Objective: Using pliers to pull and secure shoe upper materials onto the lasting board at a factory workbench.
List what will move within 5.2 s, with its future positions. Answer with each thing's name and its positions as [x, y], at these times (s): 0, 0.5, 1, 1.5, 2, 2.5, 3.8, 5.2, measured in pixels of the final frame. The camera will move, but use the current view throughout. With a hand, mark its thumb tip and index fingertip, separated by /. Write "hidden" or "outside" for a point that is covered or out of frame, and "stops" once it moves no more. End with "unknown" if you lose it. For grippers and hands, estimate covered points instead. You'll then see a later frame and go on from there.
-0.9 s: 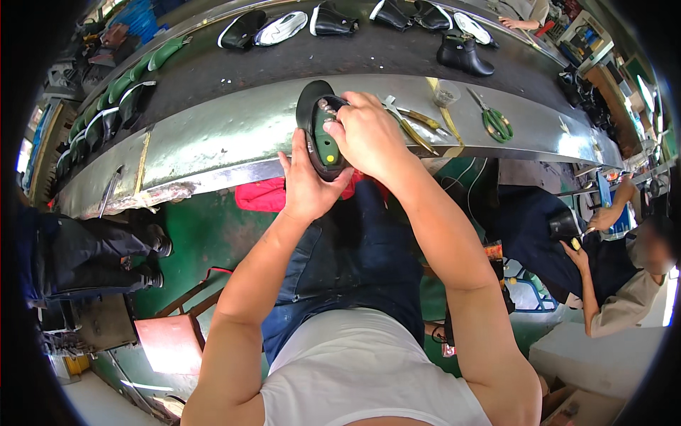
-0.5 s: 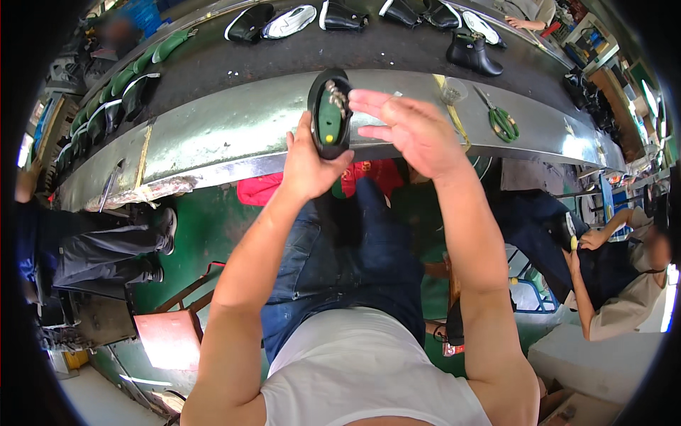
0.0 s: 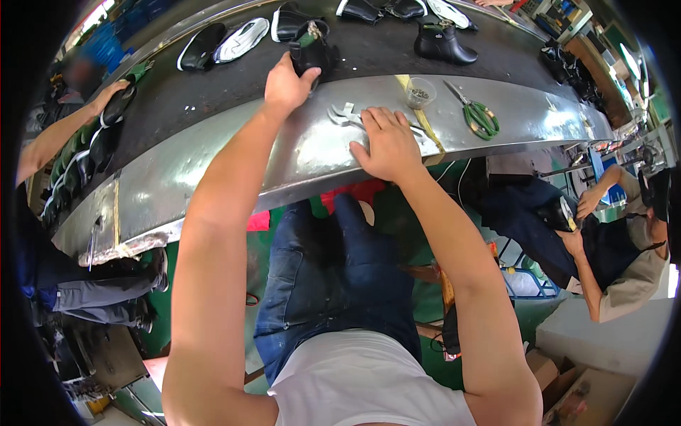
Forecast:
black boot on last with white lasting board: [242, 39] [242, 39] [259, 41] [227, 83] [347, 274] [334, 280] [336, 287] [346, 270]
metal lasting pliers with yellowish handles: [355, 119] [355, 119] [355, 119] [355, 119] [367, 148] [366, 283] [360, 280] [379, 279]
left hand: [318, 71]/[295, 57] [235, 59]/[214, 52] [252, 49]/[233, 58] [209, 135]/[224, 121] [342, 283]/[316, 259] [338, 256]/[329, 224] [331, 256]/[337, 233] [349, 280]/[330, 248]
right hand: [357, 143]/[367, 113] [363, 151]/[371, 120] [364, 153]/[372, 123] [361, 144]/[375, 119] [378, 173]/[386, 140] [367, 302]/[363, 301] [364, 295]/[367, 293] [389, 301]/[393, 297]

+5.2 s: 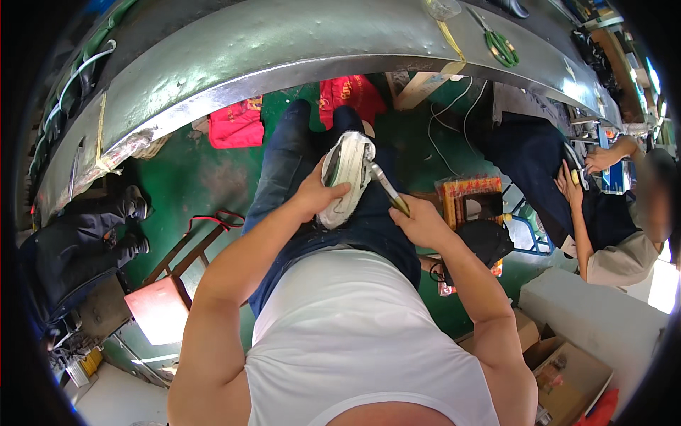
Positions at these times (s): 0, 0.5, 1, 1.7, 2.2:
black boot on last with white lasting board: [345, 179] [314, 197] [315, 201] [327, 203] [336, 172]
metal lasting pliers with yellowish handles: [385, 184] [399, 196] [372, 193] [372, 190] [447, 175]
left hand: [349, 188]/[330, 155] [306, 223]/[310, 174] [306, 223]/[309, 176] [313, 224]/[321, 175] [326, 197]/[309, 164]
right hand: [392, 213]/[396, 210] [406, 225]/[409, 225] [403, 205]/[394, 174] [410, 192]/[413, 184] [446, 200]/[441, 200]

